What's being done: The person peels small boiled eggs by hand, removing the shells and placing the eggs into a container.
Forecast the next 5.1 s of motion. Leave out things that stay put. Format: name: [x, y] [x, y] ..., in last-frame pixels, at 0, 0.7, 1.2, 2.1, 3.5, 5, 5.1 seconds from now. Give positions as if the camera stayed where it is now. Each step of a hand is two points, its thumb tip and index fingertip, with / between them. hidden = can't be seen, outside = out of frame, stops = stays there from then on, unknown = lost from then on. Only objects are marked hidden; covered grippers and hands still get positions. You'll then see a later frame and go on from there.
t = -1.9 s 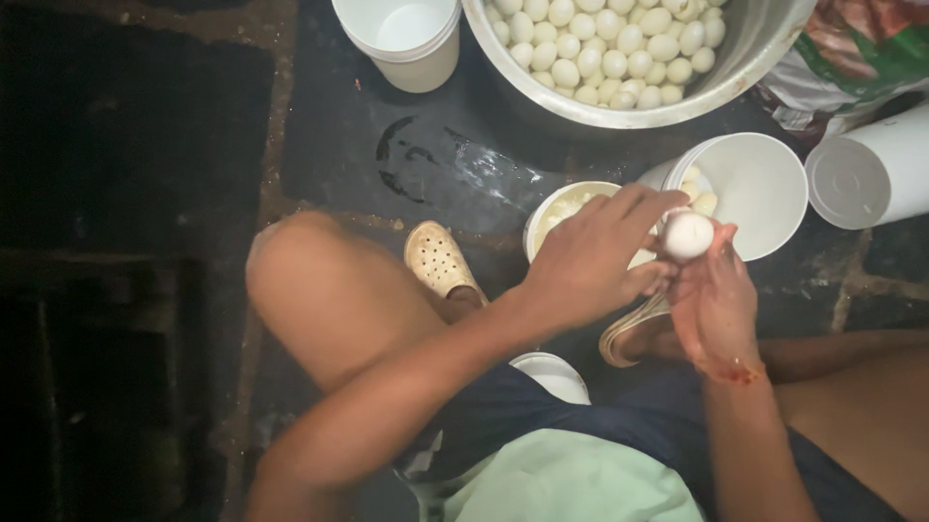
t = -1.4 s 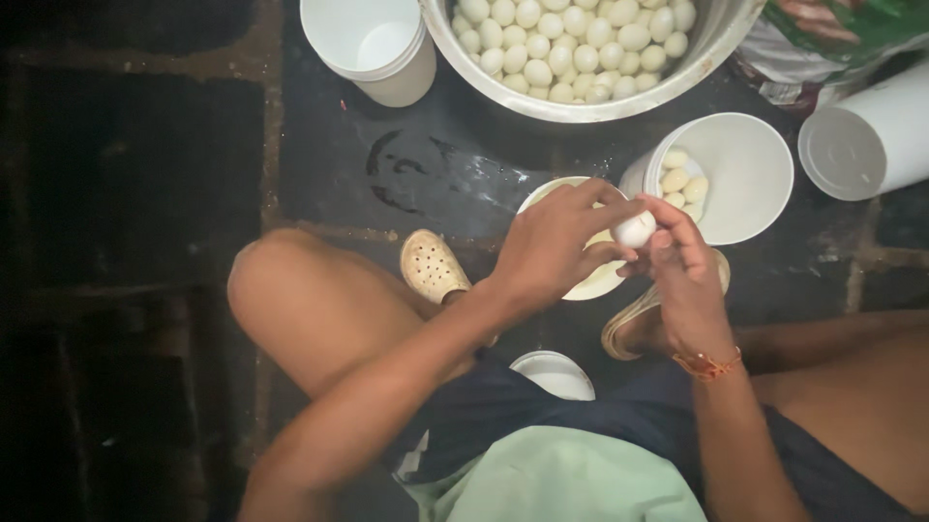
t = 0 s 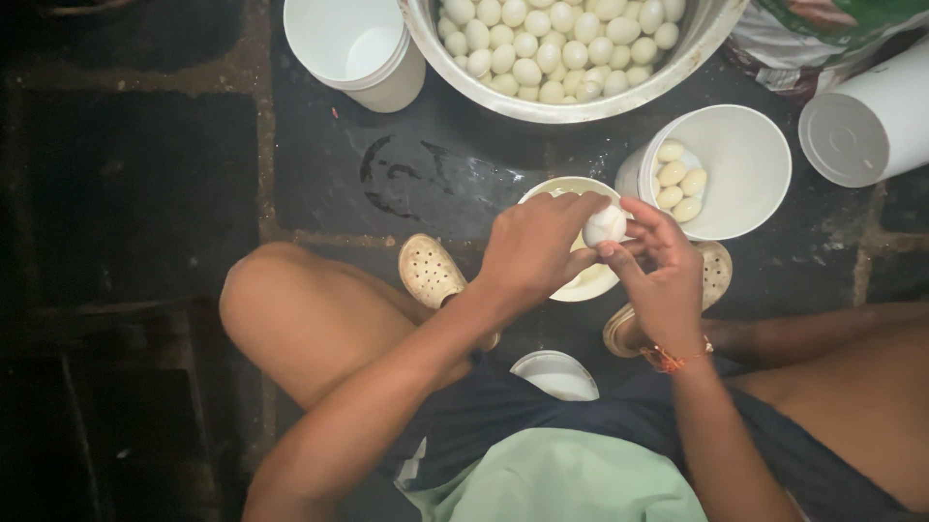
small boiled egg: [605, 223] [604, 218] [581, 221] [608, 213] [591, 221] [594, 232] [641, 203]
left hand: [612, 254]/[604, 200] [609, 261]/[600, 197] [602, 254]/[590, 199] [611, 251]/[606, 188] [601, 243]/[595, 196] [554, 179]/[535, 128] [556, 183]/[535, 129]
right hand: [603, 246]/[621, 205] [620, 237]/[634, 204] [636, 230]/[639, 202] [617, 232]/[627, 205] [616, 232]/[620, 230] [605, 196]/[587, 206] [668, 174]/[640, 182]

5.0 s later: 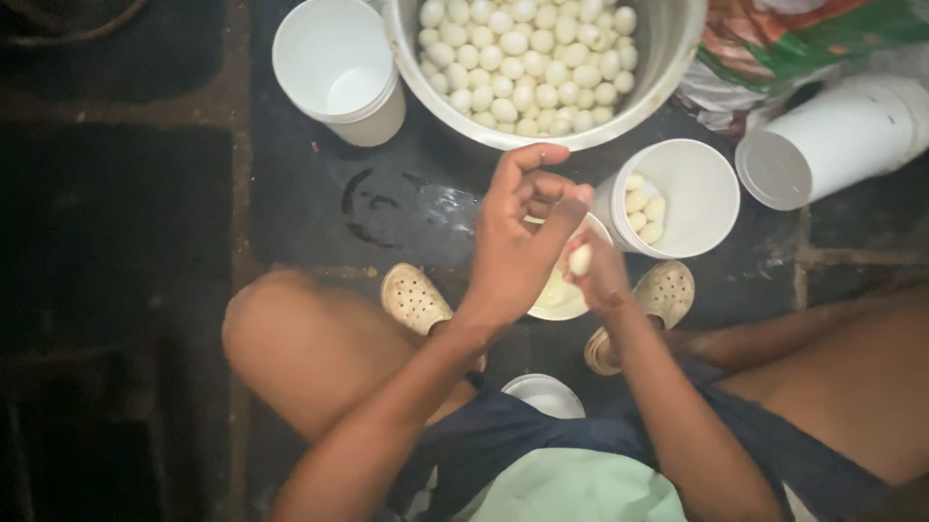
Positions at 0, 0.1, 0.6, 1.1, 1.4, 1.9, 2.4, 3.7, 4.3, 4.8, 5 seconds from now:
small boiled egg: [581, 260] [622, 233] hidden hidden hidden hidden hidden hidden hidden hidden hidden
small boiled egg: hidden hidden hidden hidden hidden hidden [597, 207] [602, 251] [591, 253] [595, 248] [588, 252]
left hand: [584, 201]/[561, 157] [589, 204]/[565, 158] [598, 215]/[580, 172] [595, 218]/[578, 182] [595, 219]/[579, 184] [587, 222]/[578, 183] [589, 223]/[579, 195] [613, 281]/[616, 223] [610, 287]/[598, 220] [606, 282]/[604, 217] [602, 280]/[597, 228]
right hand: [590, 226]/[574, 236] [646, 207]/[621, 214] [554, 238]/[548, 222] [543, 262]/[544, 248] [547, 248]/[548, 232] [581, 209]/[590, 199] [587, 212]/[605, 199] [618, 250]/[597, 238] [612, 251]/[596, 244] [605, 253]/[594, 240] [604, 254]/[592, 242]

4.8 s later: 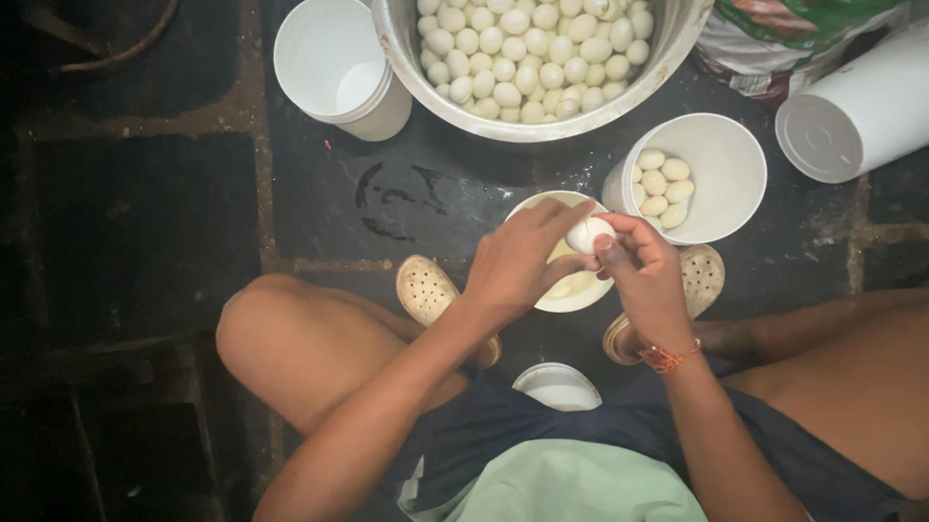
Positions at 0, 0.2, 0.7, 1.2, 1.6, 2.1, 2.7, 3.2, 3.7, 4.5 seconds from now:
small boiled egg: [589, 235] [582, 239] [584, 229] [580, 230] [578, 226] [550, 237] [567, 243] [569, 231] [582, 230] [586, 228]
left hand: [595, 271]/[592, 203] [592, 269]/[586, 214] [590, 258]/[580, 202] [590, 260]/[572, 205] [592, 260]/[575, 200] [589, 262]/[568, 223] [583, 262]/[591, 213] [591, 263]/[584, 199] [588, 262]/[578, 179] [590, 263]/[582, 215]
right hand: [603, 238]/[595, 224] [602, 240]/[592, 226] [584, 247]/[590, 218] [584, 245]/[598, 214] [600, 240]/[605, 218] [615, 233]/[612, 218] [576, 253]/[579, 220] [592, 242]/[590, 219] [587, 246]/[591, 214] [598, 237]/[606, 214]

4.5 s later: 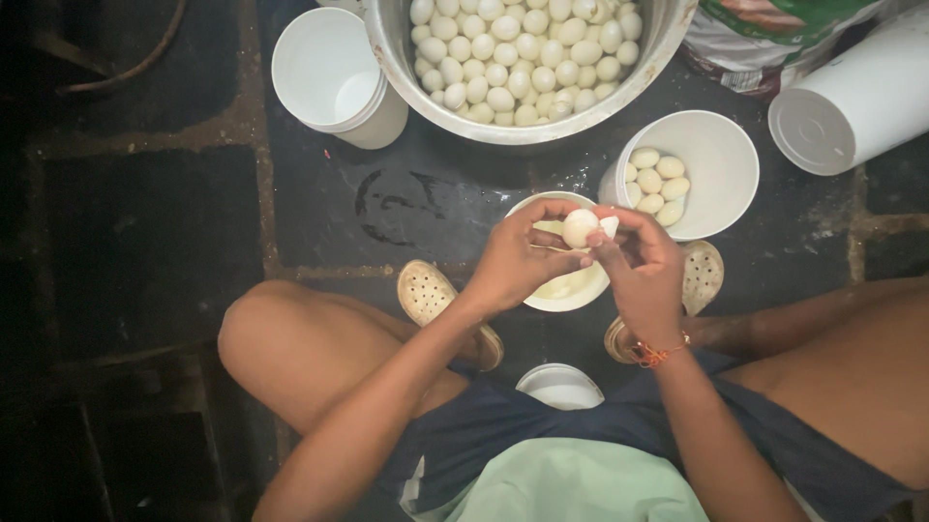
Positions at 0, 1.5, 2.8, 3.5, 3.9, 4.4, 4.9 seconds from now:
small boiled egg: [581, 228] [561, 221] hidden hidden hidden hidden hidden
left hand: [586, 262]/[577, 215] [564, 244]/[567, 203] [587, 232]/[584, 184] [572, 225]/[552, 158] [577, 232]/[562, 163] [583, 232]/[565, 168] [583, 240]/[570, 172]
right hand: [593, 237]/[600, 213] [617, 229]/[615, 220] [554, 264]/[556, 238] [583, 229]/[584, 210] [660, 180]/[629, 170] [573, 249]/[572, 222] [584, 243]/[577, 223]

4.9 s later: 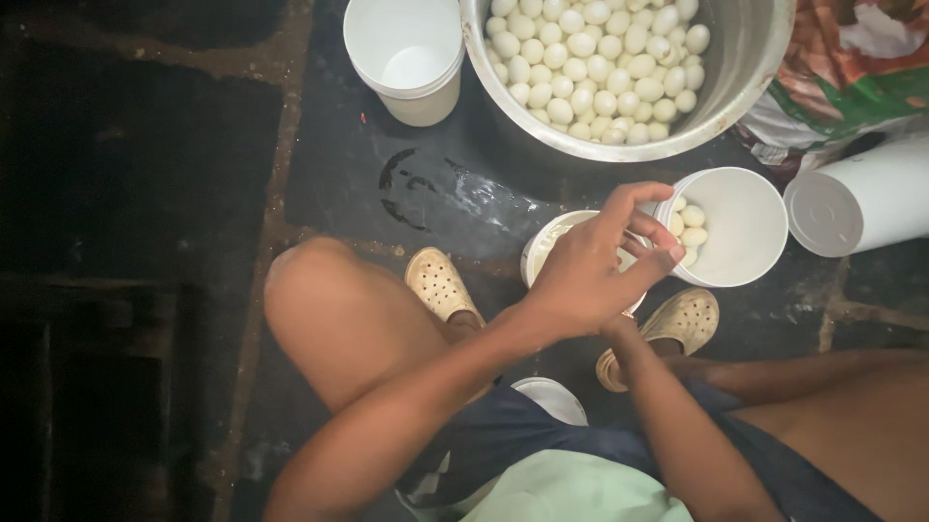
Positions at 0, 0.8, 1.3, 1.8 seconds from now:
left hand: [675, 258]/[665, 193] [673, 254]/[658, 189] [631, 304]/[654, 244] [643, 295]/[648, 254]
right hand: [596, 268]/[588, 247] [586, 261]/[591, 233] [643, 263]/[626, 261] [649, 270]/[632, 253]

